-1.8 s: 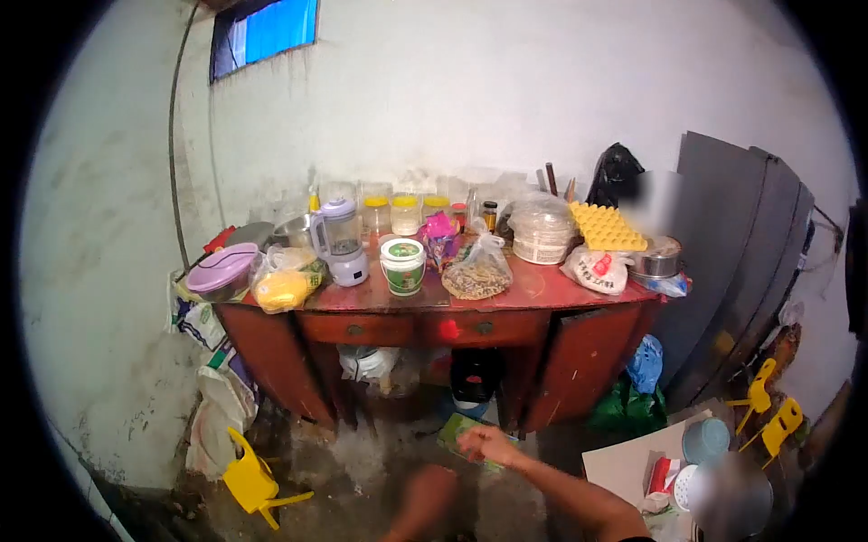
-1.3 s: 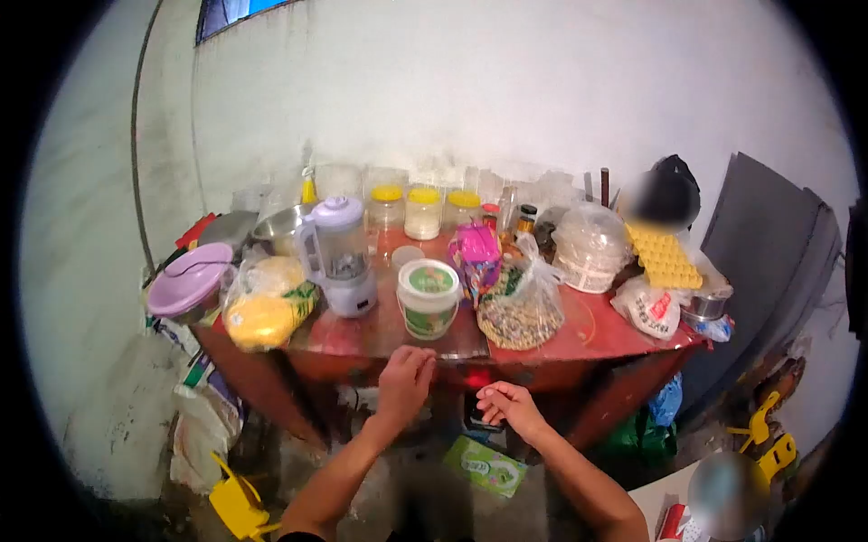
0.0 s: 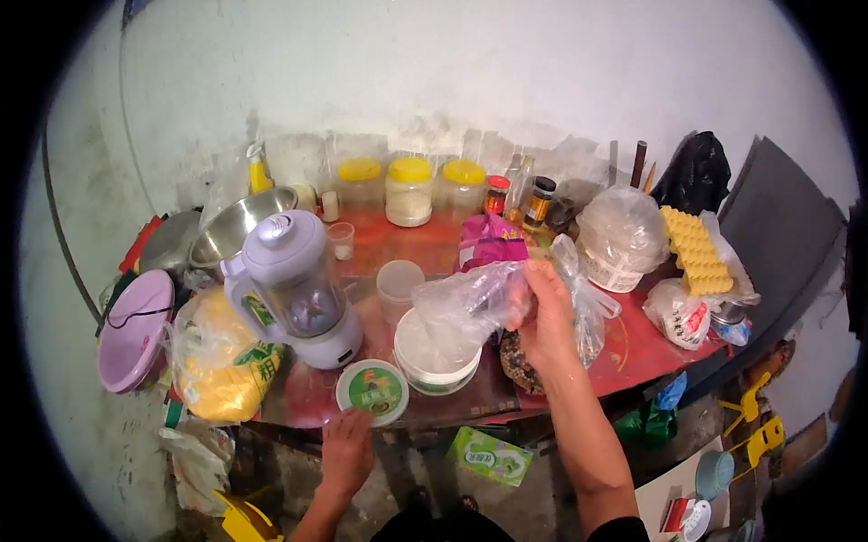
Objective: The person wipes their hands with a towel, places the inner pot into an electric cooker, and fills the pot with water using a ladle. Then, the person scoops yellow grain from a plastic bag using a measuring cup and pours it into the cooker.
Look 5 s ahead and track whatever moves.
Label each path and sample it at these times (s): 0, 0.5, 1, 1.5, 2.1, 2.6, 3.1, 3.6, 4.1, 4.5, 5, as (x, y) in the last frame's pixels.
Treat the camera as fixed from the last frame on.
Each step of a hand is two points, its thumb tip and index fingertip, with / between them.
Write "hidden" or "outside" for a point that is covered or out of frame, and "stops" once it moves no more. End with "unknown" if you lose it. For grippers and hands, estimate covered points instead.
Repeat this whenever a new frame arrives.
clear plastic liner bag: (472, 304) (462, 331) (466, 324) (484, 343) (473, 335) (475, 343) (472, 350) (462, 341) (466, 344) (458, 338) (450, 330)
left hand: (367, 436)/(370, 418) (478, 375)/(445, 374) (437, 379)/(438, 353) (448, 380)/(451, 361) (438, 358)/(441, 348) (453, 355)/(453, 355) (445, 363)/(450, 352) (435, 346)/(441, 342) (428, 367)/(444, 353) (435, 361)/(455, 341) (429, 367)/(433, 350)
right hand: (532, 264)/(524, 274) (517, 325)/(516, 332) (536, 313)/(531, 321) (547, 333)/(546, 337) (534, 340)/(532, 341) (541, 340)/(540, 338) (544, 340)/(545, 339) (528, 328)/(527, 332) (535, 332)/(527, 340) (534, 340)/(531, 349) (506, 346)/(504, 337)

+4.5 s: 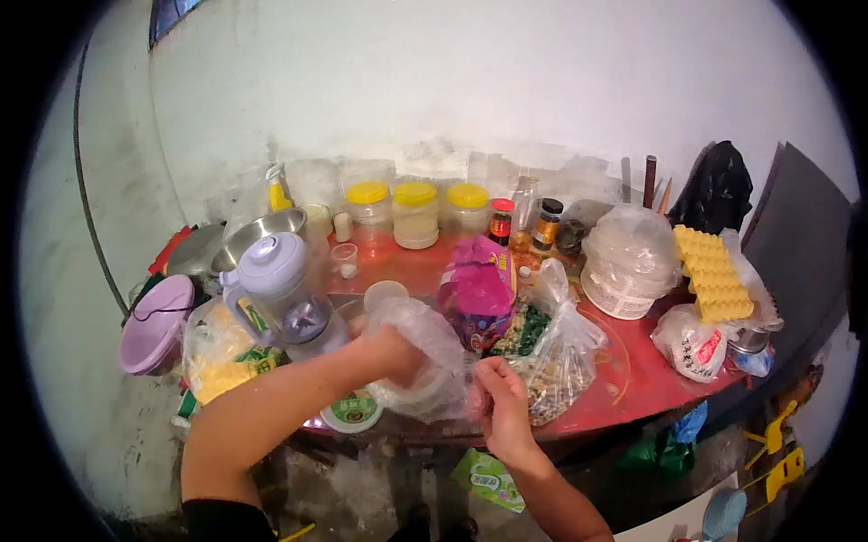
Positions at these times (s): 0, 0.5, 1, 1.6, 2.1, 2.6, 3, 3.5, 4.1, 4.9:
clear plastic liner bag: (420, 356) (418, 349) (393, 335) (402, 322) stops
translucent plastic measuring cup: hidden hidden hidden (355, 357) (268, 418) (212, 382) (208, 286) (191, 309) (206, 353) (215, 364)
left hand: (404, 377)/(428, 361) (403, 383)/(412, 367) (407, 366)/(399, 330) (324, 331)/(375, 345) (254, 389)/(285, 398) (178, 358)/(170, 342) (188, 382)/(188, 371) (205, 338)/(204, 328) (186, 292)/(187, 291) (193, 357)/(194, 352)
right hand: (483, 365)/(481, 374) (455, 369)/(457, 360) (428, 381)/(438, 350) (450, 365)/(462, 338) (280, 453)/(261, 391) (202, 388)/(215, 378) (217, 280)/(205, 276) (182, 318)/(197, 303) (200, 353)/(212, 342) (209, 375)/(224, 357)

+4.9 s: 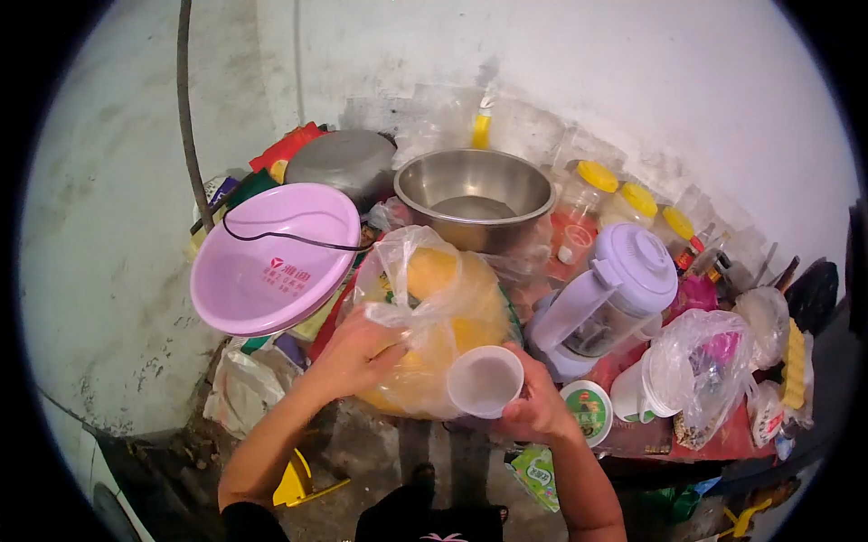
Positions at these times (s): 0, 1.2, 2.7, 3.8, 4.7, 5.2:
translucent plastic measuring cup: (484, 382) (456, 354) (433, 327) (471, 323) outside outside
plastic bag of yellow grain: (431, 325) (427, 333) (425, 333) (430, 337) (415, 334) (415, 334)
left hand: (402, 349)/(402, 340) (404, 347)/(393, 327) (378, 358)/(370, 310) (392, 362)/(391, 323) outside outside
right hand: (501, 411)/(481, 363) (463, 358)/(450, 333) (438, 349)/(446, 315) (473, 358)/(480, 306) outside outside

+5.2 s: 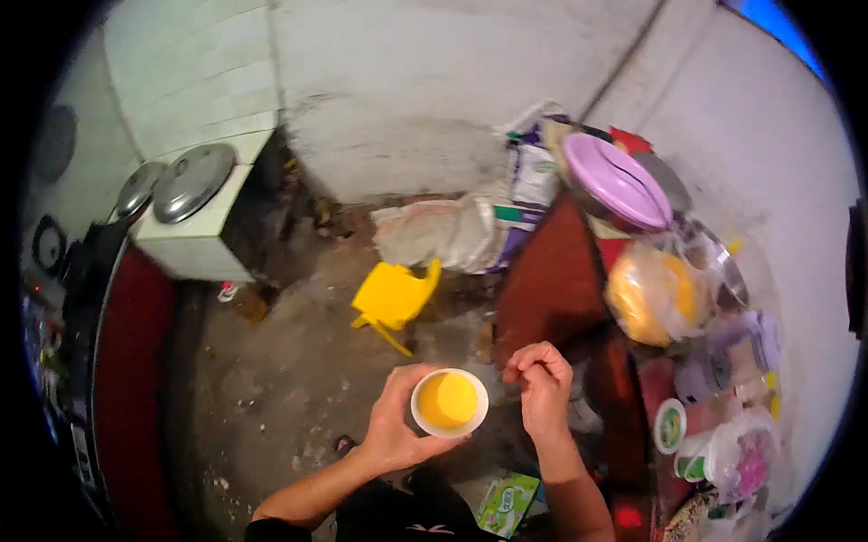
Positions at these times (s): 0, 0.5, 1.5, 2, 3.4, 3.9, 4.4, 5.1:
translucent plastic measuring cup: (449, 402) (148, 432) (47, 317) (40, 281) (47, 251) (51, 258) (41, 314) (95, 419)
left hand: (460, 432)/(436, 376) (165, 441)/(138, 422) (52, 318)/(44, 316) unknown
right hand: (521, 368)/(521, 368) (163, 390)/(160, 394) (71, 332)/(73, 335) (63, 311)/(64, 314) (65, 294)/(65, 295) (66, 303)/(66, 305) (64, 337)/(65, 339) (114, 386)/(117, 382)

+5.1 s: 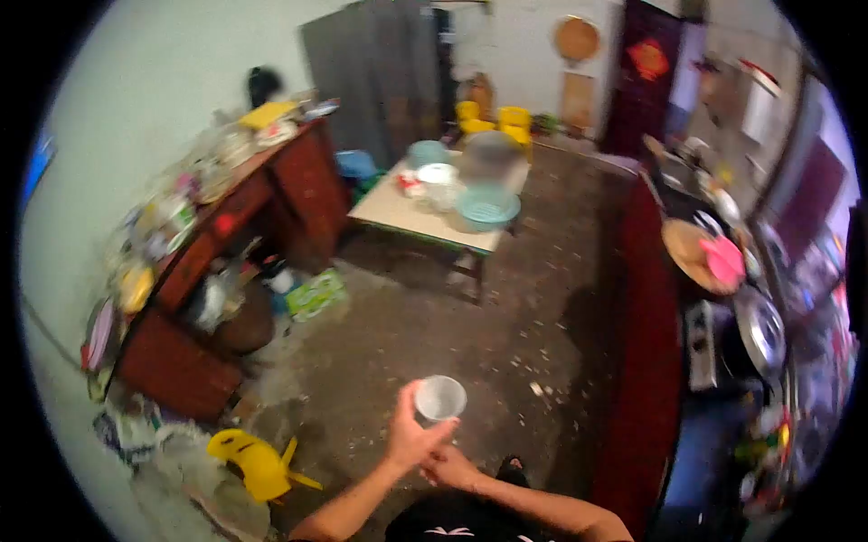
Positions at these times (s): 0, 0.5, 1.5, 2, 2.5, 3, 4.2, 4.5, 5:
translucent plastic measuring cup: (439, 400) (357, 307) (169, 253) (161, 235) (169, 193) (169, 197) hidden hidden hidden
left hand: (453, 419)/(422, 383) (376, 317)/(347, 302) (176, 255)/(161, 254) (168, 237)/(154, 236) (175, 197)/(169, 191) (162, 196)/(151, 196) (134, 264)/(115, 274) (131, 271)/(117, 279) (127, 269)/(127, 275)
right hand: (419, 456)/(419, 462) (373, 342)/(368, 345) (207, 291)/(207, 294) (187, 263)/(187, 266) (191, 197)/(192, 195) (173, 199)/(174, 182) (142, 233)/(137, 230) (118, 261)/(110, 251) (112, 261)/(109, 261)

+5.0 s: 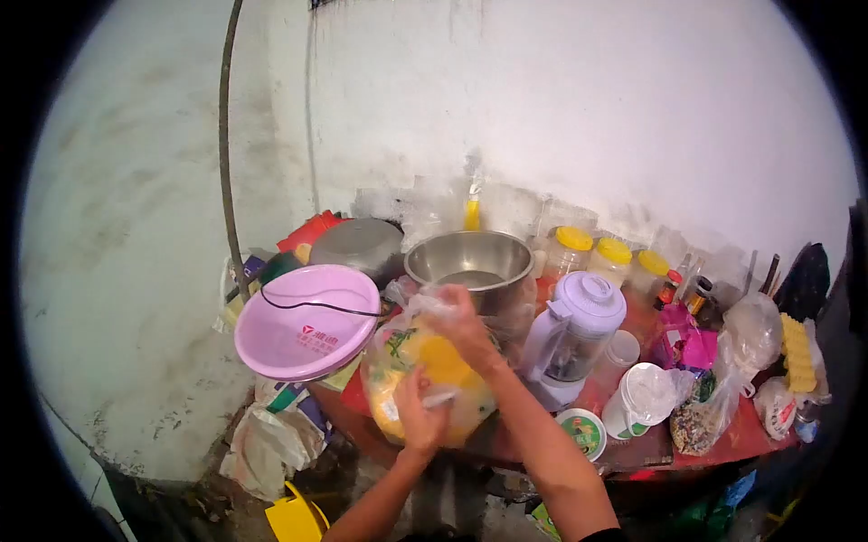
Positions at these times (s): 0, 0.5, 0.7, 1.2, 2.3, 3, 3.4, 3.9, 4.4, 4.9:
plastic bag of yellow grain: (431, 377) (433, 379) (439, 381) (434, 381) (446, 387) (443, 383) (443, 384) (444, 381) (495, 411) hidden
left hand: (444, 391)/(432, 387) (428, 346)/(431, 344) (434, 350)/(445, 322) (426, 352)/(411, 348) (427, 364)/(420, 359) (430, 355)/(434, 353) (420, 316)/(406, 340) (430, 320)/(418, 327) (510, 464)/(519, 450) unknown
right hand: (437, 309)/(438, 288) (441, 303)/(440, 306) (424, 343)/(424, 320) (432, 352)/(426, 337) (440, 353)/(445, 334) (438, 364)/(435, 353) (449, 361)/(452, 360) (477, 423)/(479, 410) outside unknown

